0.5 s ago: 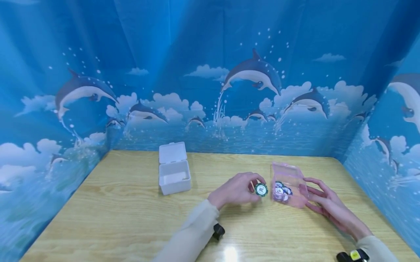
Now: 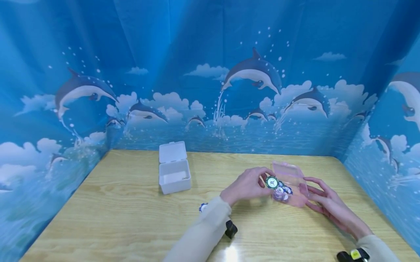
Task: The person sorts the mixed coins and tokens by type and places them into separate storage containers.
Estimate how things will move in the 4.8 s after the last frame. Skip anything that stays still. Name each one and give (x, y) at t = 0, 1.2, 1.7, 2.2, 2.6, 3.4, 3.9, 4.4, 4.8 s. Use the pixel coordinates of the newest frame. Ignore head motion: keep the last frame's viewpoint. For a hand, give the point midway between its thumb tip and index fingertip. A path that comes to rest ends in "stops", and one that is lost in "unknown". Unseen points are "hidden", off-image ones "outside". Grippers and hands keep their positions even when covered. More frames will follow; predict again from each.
green poker chip: (272, 183) (280, 186) (276, 191) stops
white lidded box: (175, 172) (175, 172) (175, 172) (175, 172) (175, 172) (175, 172) (168, 170) stops
left hand: (275, 186) (282, 188) (277, 187) (268, 184) (258, 185) (233, 183) (217, 178) (209, 207) (206, 211)

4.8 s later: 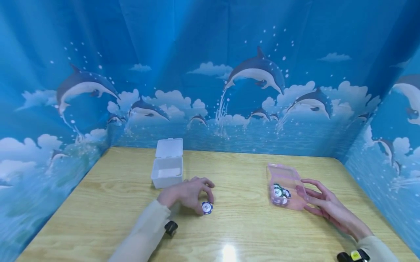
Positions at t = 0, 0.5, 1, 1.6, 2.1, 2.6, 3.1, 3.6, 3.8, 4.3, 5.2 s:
blue poker chip: (207, 207) (208, 205) (208, 211) (208, 209) (208, 208) (216, 195) (233, 188) (252, 186) (257, 186) (274, 183) (279, 191)
left hand: (207, 210) (208, 208) (205, 211) (207, 211) (208, 212) (218, 201) (236, 193) (255, 191) (259, 190) (277, 187) (284, 188)

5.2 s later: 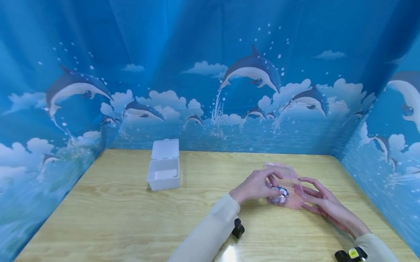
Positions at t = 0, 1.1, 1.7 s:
left hand: (282, 187) (256, 183) (236, 184)

